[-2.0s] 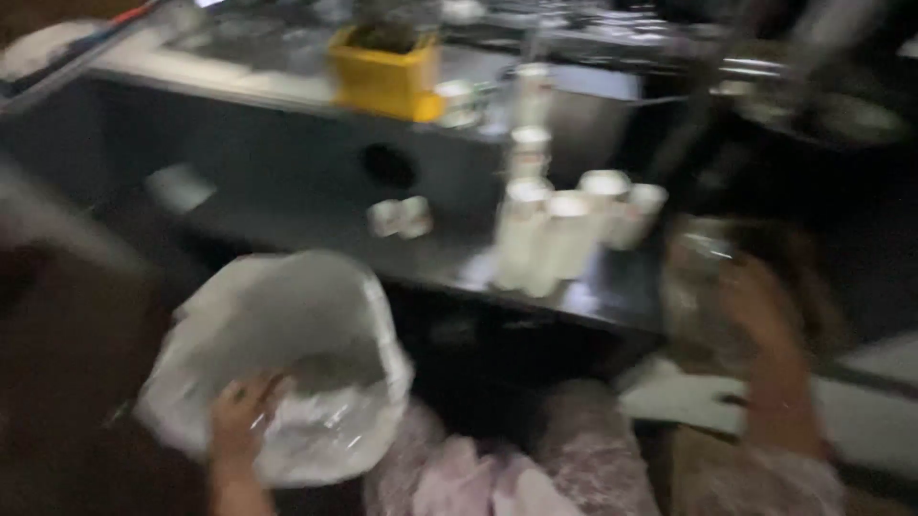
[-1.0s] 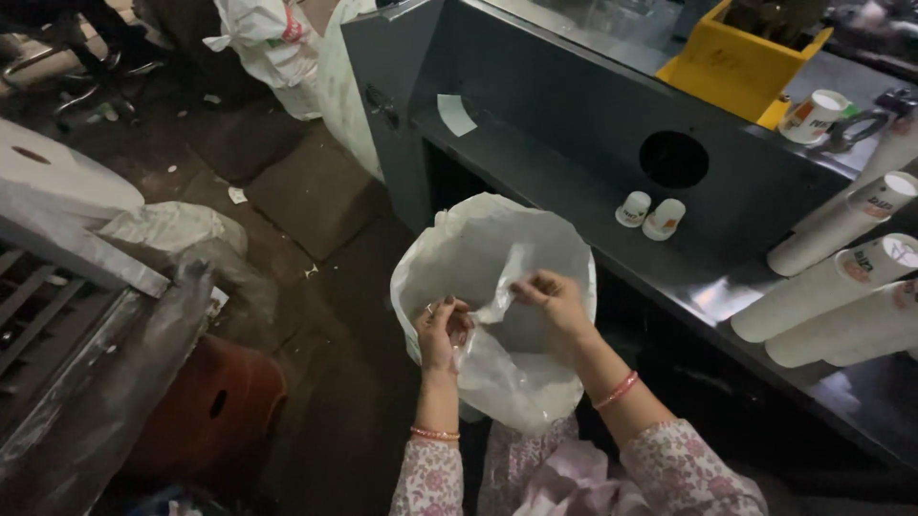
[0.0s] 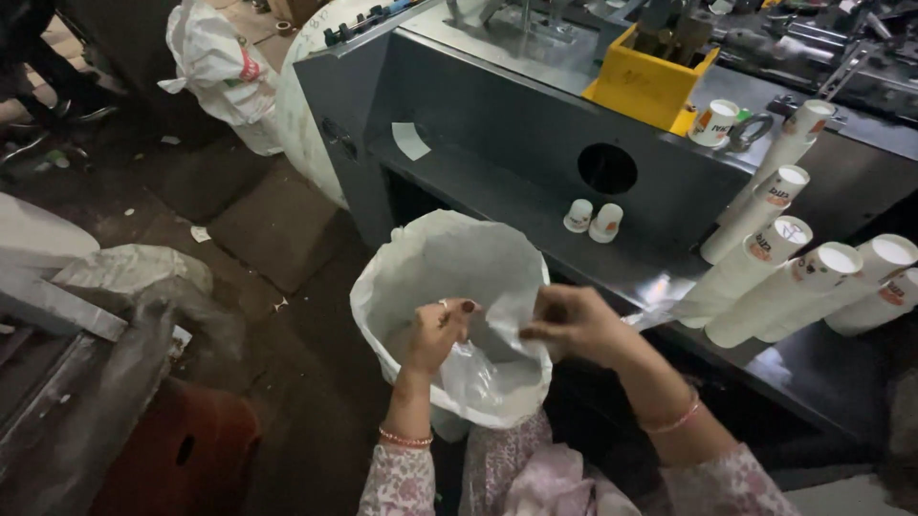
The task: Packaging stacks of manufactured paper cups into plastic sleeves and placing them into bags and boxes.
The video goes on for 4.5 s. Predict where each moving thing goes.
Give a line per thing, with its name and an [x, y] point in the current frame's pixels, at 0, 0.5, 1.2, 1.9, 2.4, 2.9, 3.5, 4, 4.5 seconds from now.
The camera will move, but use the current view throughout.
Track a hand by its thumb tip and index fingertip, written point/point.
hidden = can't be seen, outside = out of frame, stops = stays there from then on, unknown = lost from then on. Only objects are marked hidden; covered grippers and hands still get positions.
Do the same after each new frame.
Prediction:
clear plastic sleeve: [499, 330] [505, 337] [515, 340] [599, 430] [631, 420] [784, 502] [782, 481] [880, 380] [825, 372]
tall stack of paper cups: [835, 290] [835, 290] [835, 290] [835, 290] [835, 290] [835, 290] [835, 290] [835, 290] [789, 303]
left hand: [468, 307]/[474, 310] [497, 311]/[483, 319] [386, 293]/[387, 291] [493, 349]/[500, 346] [624, 377]/[627, 375] [715, 406]/[735, 393] [781, 435]/[780, 432] [818, 320]/[818, 309] [788, 321]/[779, 312]
right hand: [524, 329]/[539, 326] [519, 328]/[521, 336] [652, 390]/[644, 382] [681, 385]/[667, 382] [663, 408]/[660, 423] [794, 436]/[779, 438] [777, 392]/[776, 402] [859, 227]/[853, 223] [788, 277]/[783, 270]

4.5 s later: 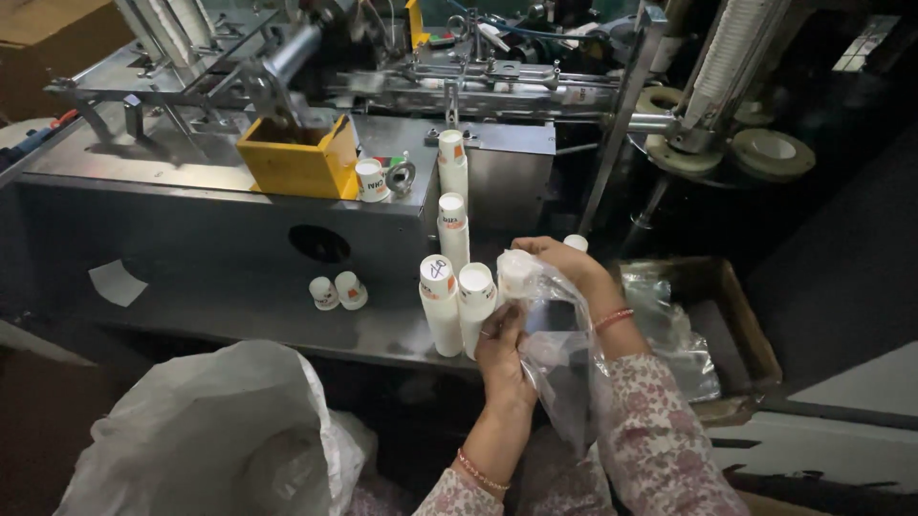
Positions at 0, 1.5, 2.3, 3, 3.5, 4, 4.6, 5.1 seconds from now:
clear plastic sleeve: [562, 337] [537, 338] [561, 492] [589, 417] [589, 371] [596, 389] [612, 409] [602, 510]
tall stack of paper cups: [516, 294] [535, 315] [584, 454] [663, 366] [666, 346] [671, 362] [662, 386] [633, 480]
left hand: [517, 312]/[511, 306] [521, 354]/[518, 355] [573, 330]/[575, 320] [507, 461]/[510, 469] [479, 479]/[525, 461] [530, 430]/[531, 426] [579, 465]/[568, 476] [523, 421]/[529, 423]
right hand: [512, 269]/[508, 264] [553, 331]/[550, 324] [652, 322]/[654, 322] [796, 255]/[790, 262] [812, 276]/[802, 277] [827, 309]/[823, 310] [807, 333]/[807, 334] [728, 392]/[725, 394]

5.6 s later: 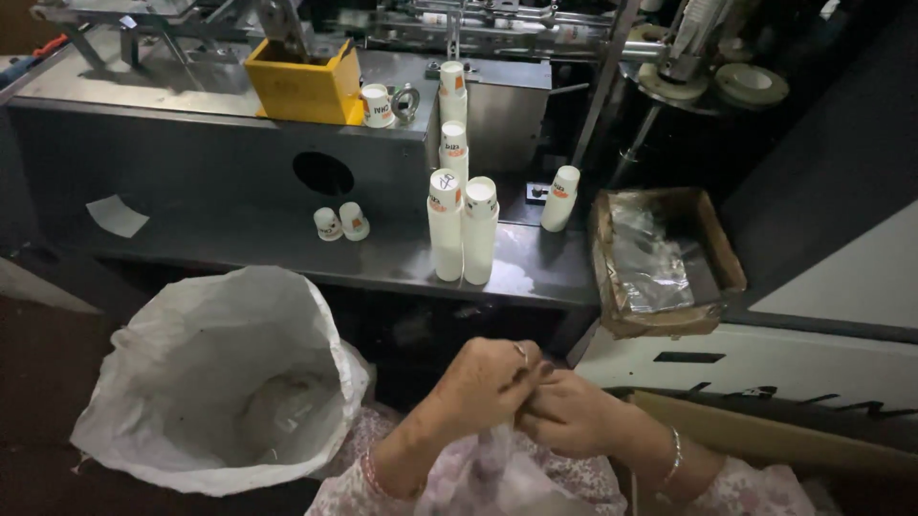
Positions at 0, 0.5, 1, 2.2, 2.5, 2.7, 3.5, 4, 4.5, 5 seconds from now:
clear plastic sleeve: [495, 451] [495, 415] [478, 383] [478, 420] [477, 415] [486, 422] [469, 404] [476, 404] [482, 383] [483, 410]
tall stack of paper cups: [557, 385] [510, 386] [473, 373] [485, 416] [495, 385] [509, 410] [479, 371] [481, 386] [487, 370] [495, 397]
left hand: [544, 367]/[528, 371] [510, 357]/[492, 368] [490, 357]/[485, 370] [491, 356]/[494, 340] [476, 346]/[490, 353] [488, 358]/[498, 365] [476, 363]/[477, 356] [476, 346]/[477, 345] [480, 360]/[474, 359] [487, 356]/[483, 358]
right hand: [531, 427]/[529, 419] [550, 394]/[529, 373] [514, 376]/[501, 367] [499, 380]/[498, 376] [521, 364]/[515, 365] [497, 376]/[490, 368] [500, 366]/[490, 346] [488, 371]/[488, 362] [511, 337]/[515, 338] [498, 379]/[496, 369]

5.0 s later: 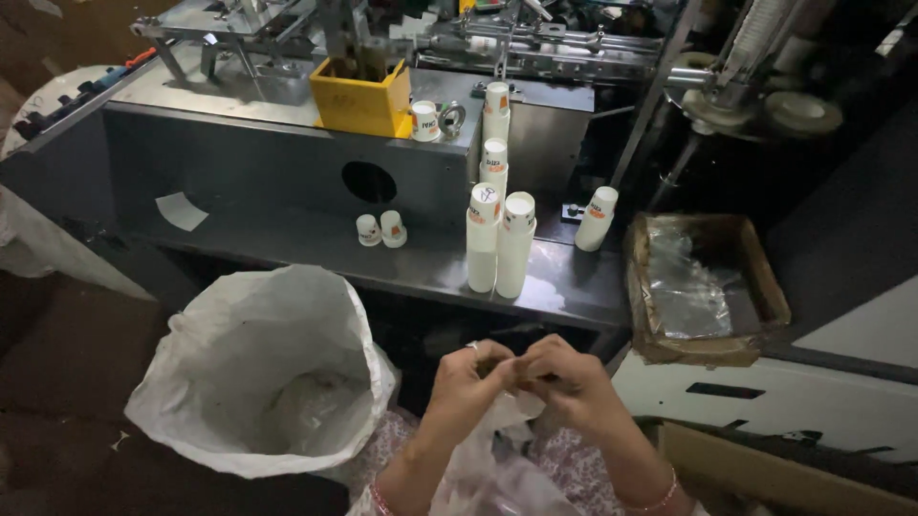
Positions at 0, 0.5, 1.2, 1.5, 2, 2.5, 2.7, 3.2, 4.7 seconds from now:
clear plastic sleeve: [509, 419] [518, 426] [504, 430] [497, 424] [490, 418] [495, 426] [505, 417] [522, 409] [546, 453]
tall stack of paper cups: [522, 407] [537, 416] [520, 418] [505, 417] [503, 415] [503, 420] [509, 414] [528, 405] [550, 443]
left hand: [517, 366]/[513, 367] [519, 377]/[525, 360] [516, 391]/[525, 391] [518, 393]/[514, 386] [502, 371]/[508, 377] [510, 395]/[512, 389] [515, 385]/[511, 380] [515, 382]/[518, 371] [554, 456]/[552, 421]
right hand: [526, 389]/[525, 379] [533, 387]/[536, 380] [530, 392]/[528, 383] [525, 377]/[522, 369] [523, 387]/[521, 375] [527, 397]/[522, 387] [527, 389]/[534, 382] [539, 382]/[536, 367] [557, 486]/[556, 432]

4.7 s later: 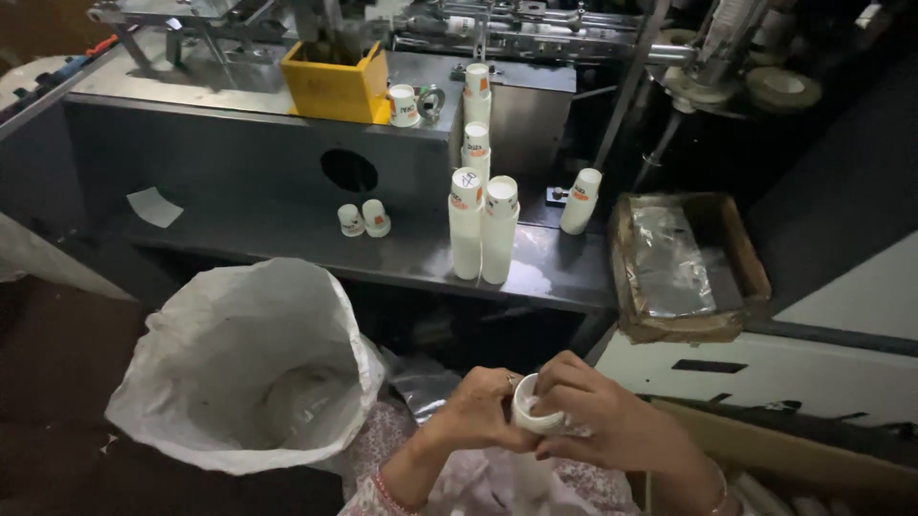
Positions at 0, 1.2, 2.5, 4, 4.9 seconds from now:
clear plastic sleeve: [531, 437] [630, 339] hidden hidden hidden
tall stack of paper cups: [535, 427] [663, 320] hidden hidden hidden
clear plastic sleeve: hidden hidden [474, 326] [502, 372] [457, 387]
left hand: [539, 440]/[537, 406] [499, 412]/[494, 416] [443, 344]/[452, 341] [482, 354]/[485, 349] [436, 383]/[440, 375]
right hand: [542, 470]/[539, 416] [767, 286]/[765, 285] [493, 325]/[493, 331] [516, 356]/[514, 364] [494, 181]/[501, 160]

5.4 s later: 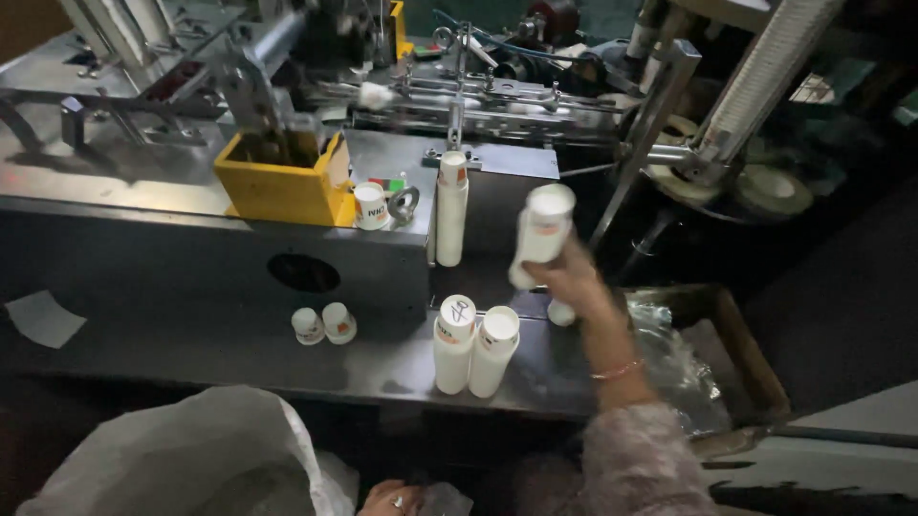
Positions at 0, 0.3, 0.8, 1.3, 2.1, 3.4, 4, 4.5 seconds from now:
medium stack of paper cups: [542, 236] [592, 248] [566, 334] [560, 339] [556, 339] [543, 338] stops
short stack of paper cups: [561, 311] [561, 311] [530, 388] [522, 395] [529, 394] [537, 396] stops
clear plastic sleeve: [442, 500] [468, 500] [484, 491] [500, 449] [528, 432] [570, 494] [571, 511] [598, 412]
left hand: [418, 496]/[424, 486] [444, 491]/[453, 478] [467, 469]/[480, 465] [486, 432]/[507, 404] [520, 387]/[539, 354] [540, 464]/[546, 445] [563, 481]/[549, 486] [523, 374]/[530, 368]
right hand: [525, 269]/[539, 230] [580, 271]/[592, 224] [556, 373]/[541, 337] [565, 382]/[551, 348] [560, 358]/[557, 319] [563, 469]/[545, 449] [551, 453]/[558, 455] [576, 325]/[574, 332]

